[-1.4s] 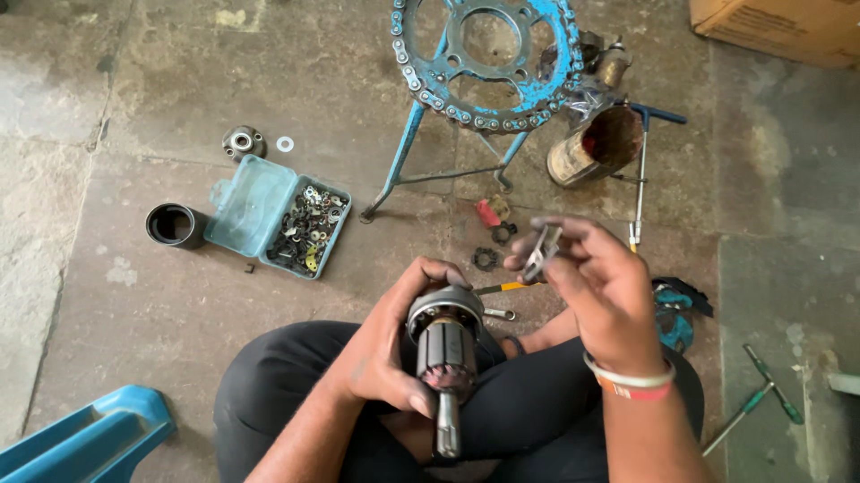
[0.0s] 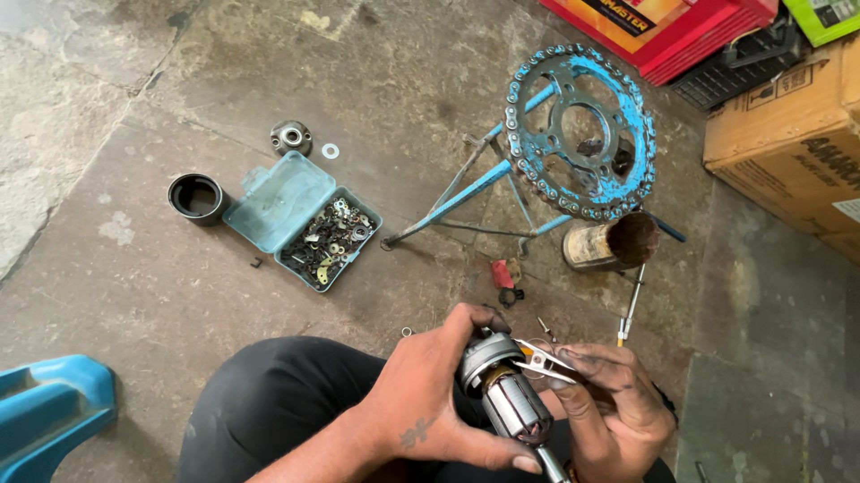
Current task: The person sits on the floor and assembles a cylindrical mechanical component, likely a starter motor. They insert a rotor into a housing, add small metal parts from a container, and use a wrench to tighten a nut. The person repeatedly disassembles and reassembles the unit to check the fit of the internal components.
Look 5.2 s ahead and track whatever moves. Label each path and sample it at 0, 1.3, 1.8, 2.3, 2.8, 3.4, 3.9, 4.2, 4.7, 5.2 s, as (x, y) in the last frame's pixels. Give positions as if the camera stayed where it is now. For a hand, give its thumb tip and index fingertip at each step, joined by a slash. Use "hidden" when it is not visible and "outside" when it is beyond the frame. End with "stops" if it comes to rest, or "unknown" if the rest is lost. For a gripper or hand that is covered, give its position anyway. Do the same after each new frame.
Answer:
motor armature rotor with splined shaft: (517, 407) (513, 388) (500, 346) (508, 351) (511, 353) (506, 357) (512, 356) (516, 361) (518, 363) (507, 365)
round metal motor end housing with brushes: (489, 360) (486, 354) (468, 319) (475, 320) (478, 325) (472, 327) (474, 325) (474, 327) (475, 326) (458, 314)
metal alligator clip: (544, 361) (541, 346) (499, 301) (495, 311) (492, 333) (486, 320) (480, 316) (477, 316) (479, 318) (460, 308)
left hand: (522, 461)/(493, 325) (532, 434)/(490, 324) (467, 314)/(472, 295) (468, 317)/(479, 289) (481, 333)/(495, 293) (495, 337)/(489, 304) (490, 334)/(485, 302) (492, 335)/(481, 302) (495, 336)/(482, 300) (469, 310)/(456, 283)
right hand: (559, 375)/(571, 361) (564, 370)/(570, 337) (507, 388)/(540, 327) (489, 367)/(527, 328) (497, 372)/(527, 321) (482, 371)/(522, 338) (483, 368)/(527, 340) (486, 367)/(530, 351) (484, 372)/(529, 356) (481, 380)/(529, 360)

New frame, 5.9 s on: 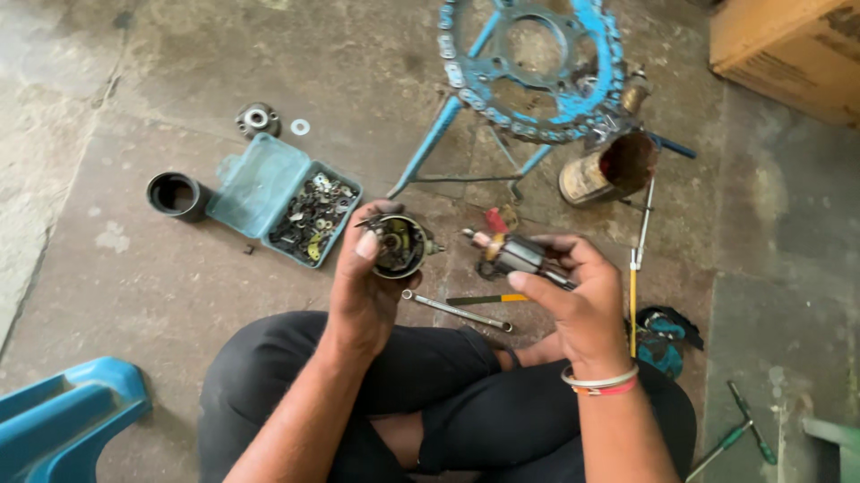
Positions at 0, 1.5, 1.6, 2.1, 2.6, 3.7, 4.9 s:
motor armature rotor with splined shaft: (517, 256) hidden hidden (444, 272) stops
round metal motor end housing with brushes: (396, 246) (445, 271) (438, 271) (432, 272) (430, 251) (396, 233) (407, 249)
metal alligator clip: (372, 225) (455, 235) (456, 237) (466, 249) hidden (451, 240) (451, 240)
left hand: (367, 240)/(390, 208) (418, 243)/(449, 250) (416, 241)/(450, 250) (407, 240)/(450, 245) (402, 236)/(434, 218) (358, 208)/(412, 225) (371, 211)/(425, 230)
right hand: (518, 278)/(532, 242) (443, 252)/(454, 213) (449, 251)/(459, 217) (456, 251)/(464, 235) (469, 247)/(466, 238) (471, 244)/(471, 235) (475, 250)/(470, 241)

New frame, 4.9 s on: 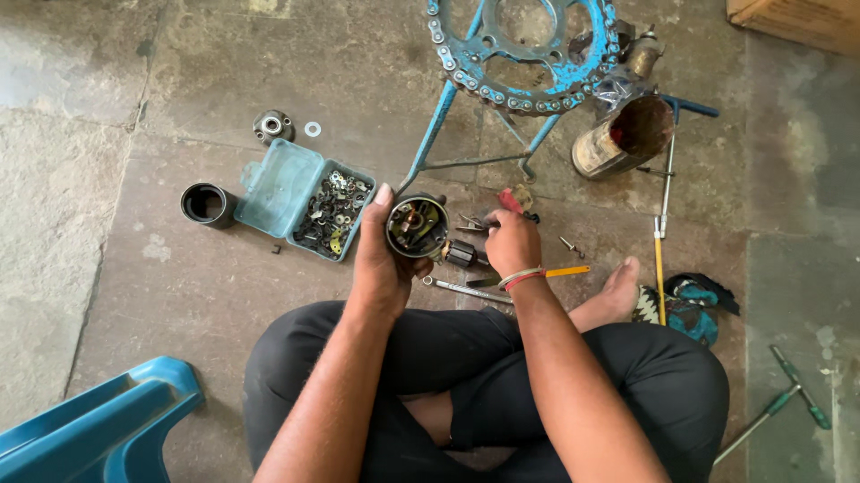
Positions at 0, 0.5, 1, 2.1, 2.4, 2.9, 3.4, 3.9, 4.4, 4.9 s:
round metal motor end housing with brushes: (417, 227) (344, 193) (294, 191) (368, 190) (349, 187) (363, 194) (429, 203) (440, 210) (470, 228) (477, 229)
thin dark metal pick: (656, 172) (656, 172) (656, 172) (656, 172) (656, 172) (648, 164) (655, 202) (514, 236) (513, 239) (499, 235)
long yellow screwdriver: (660, 271) (660, 271) (660, 271) (660, 290) (648, 267) stops
left hand: (378, 193)/(433, 208) (295, 184)/(356, 190) (246, 193)/(300, 175) (338, 164)/(369, 162) (325, 165)/(363, 169) (328, 166)/(372, 171) (386, 171)/(437, 170) (405, 175)/(448, 210) (441, 191)/(473, 229) (454, 194)/(481, 236)
right hand: (493, 227)/(487, 219) (523, 264)/(519, 253) (535, 266)/(535, 259) (646, 252)/(652, 247) (646, 311)/(652, 310) (647, 175)/(647, 164) (640, 207)/(636, 195) (523, 249)/(511, 229) (512, 241)/(513, 224) (502, 237)/(504, 225)

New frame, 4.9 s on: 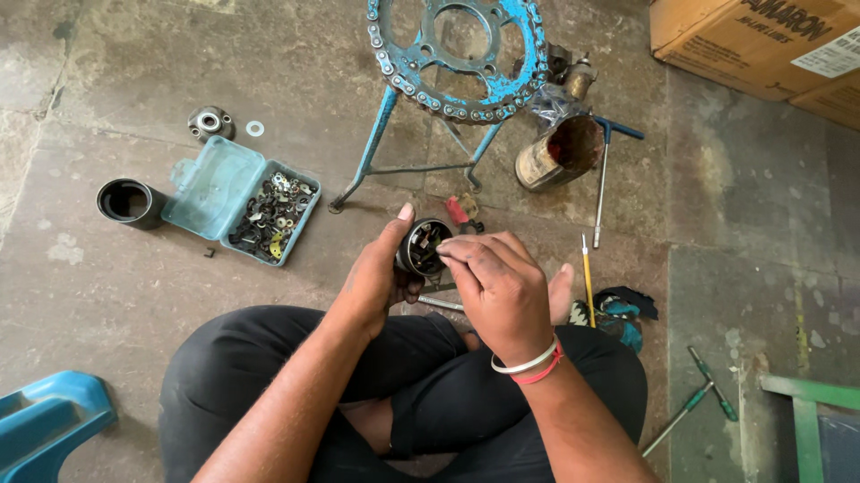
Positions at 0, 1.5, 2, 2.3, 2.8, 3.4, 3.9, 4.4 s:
round metal motor end housing with brushes: (426, 247) (423, 247) (423, 248) (422, 246) (414, 242) (431, 249) (368, 216) (365, 219)
thin dark metal pick: (443, 254) (454, 254) (445, 255) (442, 253) (444, 251) (451, 255) (467, 244) (531, 213)
left hand: (403, 212)/(430, 253) (398, 211)/(424, 247) (399, 212)/(425, 246) (396, 211)/(422, 242) (382, 205)/(419, 242) (413, 217)/(426, 247) (329, 193)/(371, 215) (323, 193)/(375, 209)
right hand: (447, 255)/(449, 244) (445, 258)/(453, 246) (448, 252)/(455, 257) (449, 248)/(448, 264) (456, 255)/(463, 253) (448, 254)/(457, 256) (478, 253)/(467, 264) (531, 227)/(535, 214)

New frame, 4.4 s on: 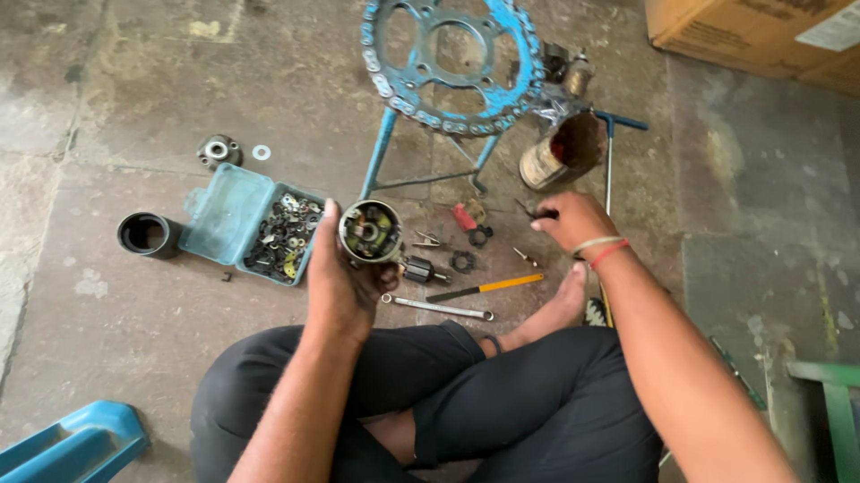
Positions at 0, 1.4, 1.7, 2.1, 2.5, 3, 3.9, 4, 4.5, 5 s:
round metal motor end housing with brushes: (370, 232) (414, 249) (430, 265) (438, 268) (439, 262) (439, 265) (397, 220) (390, 222) (397, 234) (409, 255)
left hand: (326, 209)/(379, 221) (377, 216)/(416, 252) (398, 222)/(428, 276) (413, 228)/(432, 279) (412, 227)/(436, 280) (414, 228)/(435, 278) (367, 206)/(383, 240) (357, 206)/(383, 235) (357, 213)/(399, 221) (367, 217)/(411, 227)
right hand: (534, 226)/(536, 213) (458, 249)/(463, 232) (447, 259)/(444, 242) (443, 265)/(452, 246) (458, 240)/(447, 225) (453, 249)/(453, 234) (455, 237)/(457, 232) (453, 238)/(454, 233) (448, 240)/(452, 237) (487, 226)/(478, 214)

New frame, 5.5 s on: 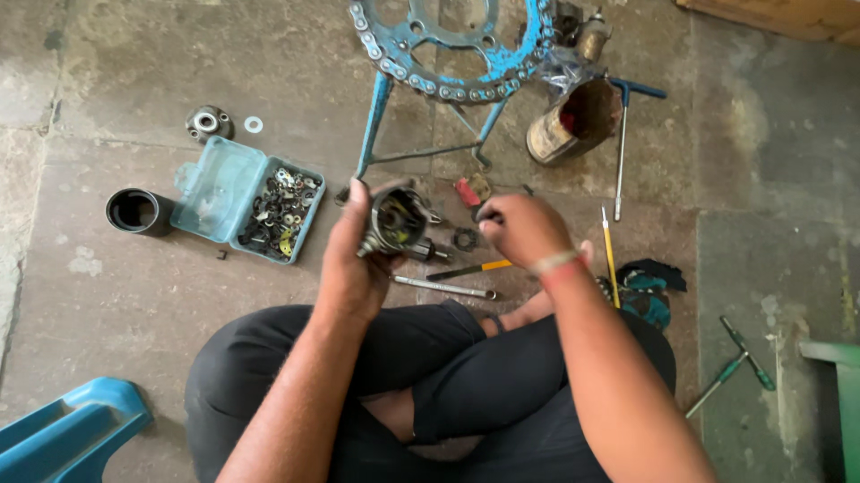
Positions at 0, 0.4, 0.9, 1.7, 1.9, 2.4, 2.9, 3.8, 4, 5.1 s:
round metal motor end housing with brushes: (398, 219) (372, 216) (422, 230) (428, 245) (417, 243) (422, 241) (546, 224) (409, 239) (410, 241) (396, 232)
left hand: (353, 191)/(400, 191) (331, 194)/(373, 208) (392, 195)/(428, 234) (389, 200)/(439, 232) (367, 198)/(432, 232) (391, 206)/(427, 242) (505, 241)/(517, 227) (371, 242)/(412, 209) (368, 250)/(411, 210) (337, 230)/(390, 197)
right hand: (485, 228)/(482, 220) (464, 230)/(466, 224) (459, 222)/(464, 208) (459, 238)/(467, 224) (454, 245)/(460, 227) (482, 238)/(478, 220) (486, 244)/(486, 222) (436, 265)/(434, 240) (438, 272)/(434, 249) (437, 260)/(448, 238)

